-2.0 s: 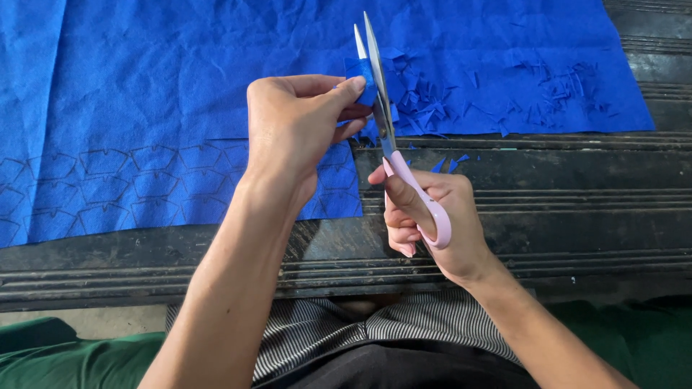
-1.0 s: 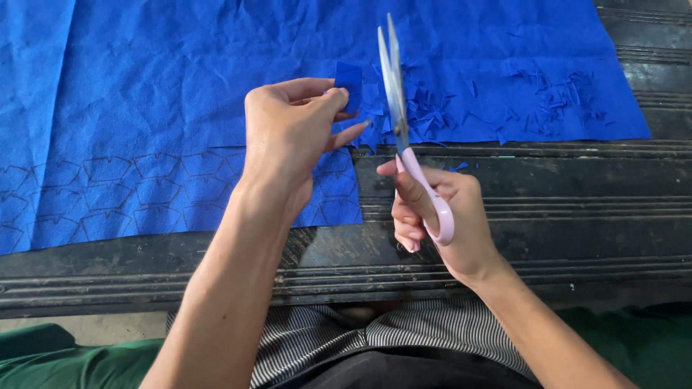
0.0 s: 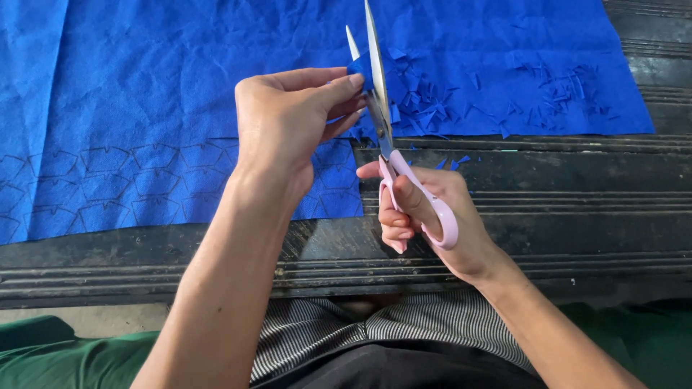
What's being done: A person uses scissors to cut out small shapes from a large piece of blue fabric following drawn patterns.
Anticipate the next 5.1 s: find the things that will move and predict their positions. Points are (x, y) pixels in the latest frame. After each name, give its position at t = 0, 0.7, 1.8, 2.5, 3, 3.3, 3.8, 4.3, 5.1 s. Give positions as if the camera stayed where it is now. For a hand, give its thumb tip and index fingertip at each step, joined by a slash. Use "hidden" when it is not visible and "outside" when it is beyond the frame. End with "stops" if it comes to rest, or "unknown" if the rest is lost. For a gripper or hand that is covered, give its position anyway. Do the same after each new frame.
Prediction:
pink-handled scissors: (386, 140) (388, 140) (387, 142) (383, 144) (385, 142) (385, 143) (386, 142) (386, 142) (445, 80)
right hand: (396, 180)/(358, 177) (401, 178)/(362, 183) (408, 182)/(362, 189) (400, 188)/(361, 190) (403, 184)/(362, 188) (402, 185)/(367, 191) (401, 185)/(372, 190) (395, 186)/(376, 194) (407, 124)/(404, 119)

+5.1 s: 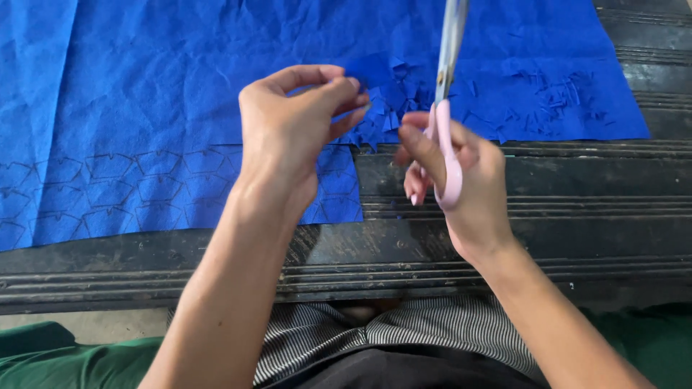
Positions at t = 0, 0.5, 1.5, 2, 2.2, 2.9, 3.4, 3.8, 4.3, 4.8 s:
pink-handled scissors: (442, 89) (438, 46) (426, 59) (414, 104) (405, 125) (381, 137) (382, 139) (383, 146) (389, 164) (381, 159)
small blue fabric piece: (368, 72) (383, 79) (351, 75) (349, 78) (343, 71) (344, 79) (351, 86) (350, 97) (354, 110) (343, 111)
left hand: (358, 80)/(347, 79) (375, 86)/(358, 84) (353, 72)/(335, 72) (358, 89)/(334, 70) (359, 77)/(327, 62) (361, 87)/(329, 73) (364, 94)/(355, 81) (364, 104)/(348, 95) (365, 116)/(351, 120) (354, 117)/(346, 119)
right hand: (405, 131)/(403, 126) (384, 98)/(402, 80) (386, 114)/(398, 96) (401, 141)/(383, 148) (416, 165)/(376, 168) (388, 175)/(357, 173) (377, 183)/(360, 175) (378, 190)/(360, 180) (396, 203)/(366, 197) (394, 198)/(370, 215)

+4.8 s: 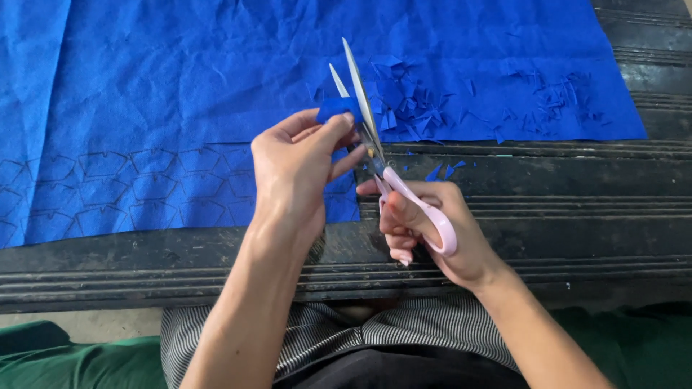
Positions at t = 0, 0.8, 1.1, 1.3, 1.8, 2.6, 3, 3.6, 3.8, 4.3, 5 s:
pink-handled scissors: (377, 158) (370, 148) (372, 151) (374, 152) (377, 157) (378, 159) (379, 160) (379, 159) (379, 160) (379, 160) (423, 132)
small blue fabric piece: (339, 109) (325, 104) (330, 100) (334, 98) (337, 106) (339, 109) (339, 106) (338, 105) (339, 106) (337, 105) (311, 95)
left hand: (351, 116)/(342, 117) (336, 108)/(320, 105) (342, 100)/(337, 116) (347, 100)/(346, 116) (352, 111)/(348, 118) (352, 113)/(341, 120) (352, 112)/(343, 118) (349, 108)/(350, 128) (350, 108)/(353, 125) (341, 101)/(332, 136) (310, 96)/(302, 83)
right hand: (390, 197)/(367, 214) (379, 194)/(358, 186) (398, 188)/(354, 192) (403, 191)/(353, 196) (402, 199)/(355, 200) (407, 198)/(356, 199) (399, 201)/(364, 203) (392, 203)/(365, 206) (389, 201)/(366, 208) (387, 203)/(368, 208) (418, 170)/(400, 174)

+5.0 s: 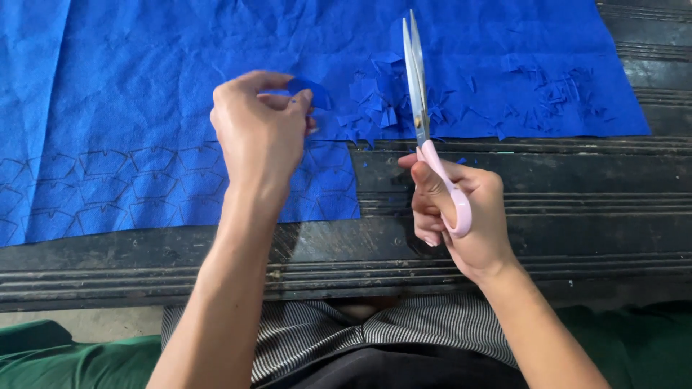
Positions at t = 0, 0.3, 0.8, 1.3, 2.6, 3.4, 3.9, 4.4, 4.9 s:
pink-handled scissors: (422, 130) (417, 133) (394, 139) (399, 121) (366, 114) (360, 169) (328, 185) (323, 189) (332, 186)
small blue fabric piece: (309, 93) (323, 93) (345, 93) (345, 93) hidden hidden hidden hidden hidden
large blue fabric sheet with drawn patterns: (288, 67) (288, 67) (288, 67) (275, 77) (238, 81) (245, 86) (234, 88) (240, 82) (249, 82)
left hand: (308, 94)/(300, 81) (358, 82)/(348, 63) (328, 176)/(314, 142) (326, 158)/(310, 156) (289, 158)/(277, 138) (256, 108)/(240, 141) (278, 126)/(233, 152) (286, 122)/(255, 146) (270, 93)/(261, 127)
right hand: (417, 168)/(399, 173) (410, 170)/(394, 175) (377, 184)/(376, 182) (368, 176)/(382, 164) (333, 169)/(352, 143) (355, 218)/(352, 215) (333, 220)/(324, 235) (328, 222)/(321, 237) (334, 212)/(325, 234)

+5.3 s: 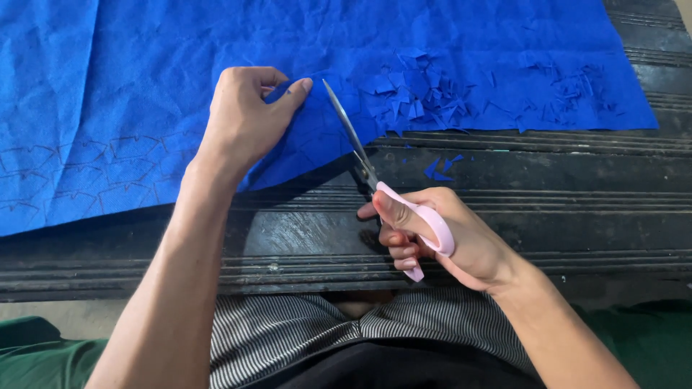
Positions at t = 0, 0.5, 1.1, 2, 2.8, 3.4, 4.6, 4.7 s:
left hand: (308, 80)/(299, 104) (300, 88)/(279, 107) (287, 99)/(269, 113) (280, 97)/(265, 114) (267, 100)/(257, 120) stops
right hand: (378, 199)/(358, 222) (383, 191)/(366, 216) (384, 201)/(362, 221) (397, 201)/(354, 226) (383, 205)/(357, 224) (385, 212)/(354, 229) stops

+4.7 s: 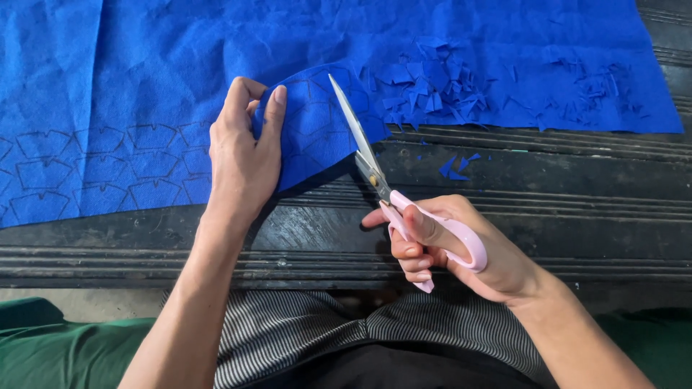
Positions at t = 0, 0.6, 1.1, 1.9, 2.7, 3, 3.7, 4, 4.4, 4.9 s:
left hand: (279, 90)/(269, 112) (280, 91)/(269, 112) (280, 90)/(268, 114) (283, 91)/(268, 116) (282, 90)/(268, 115) (282, 90)/(270, 114) (286, 91)/(271, 116) (285, 91)/(271, 117) (286, 93)/(273, 116) (298, 99)/(292, 118)
right hand: (404, 213)/(364, 229) (402, 214)/(371, 225) (402, 218)/(383, 228) (405, 223)/(387, 231) (396, 226)/(386, 238) (396, 231)/(389, 236) (402, 233)/(394, 234) (400, 234)/(395, 235) (396, 238)/(397, 238) (404, 232)/(395, 232)

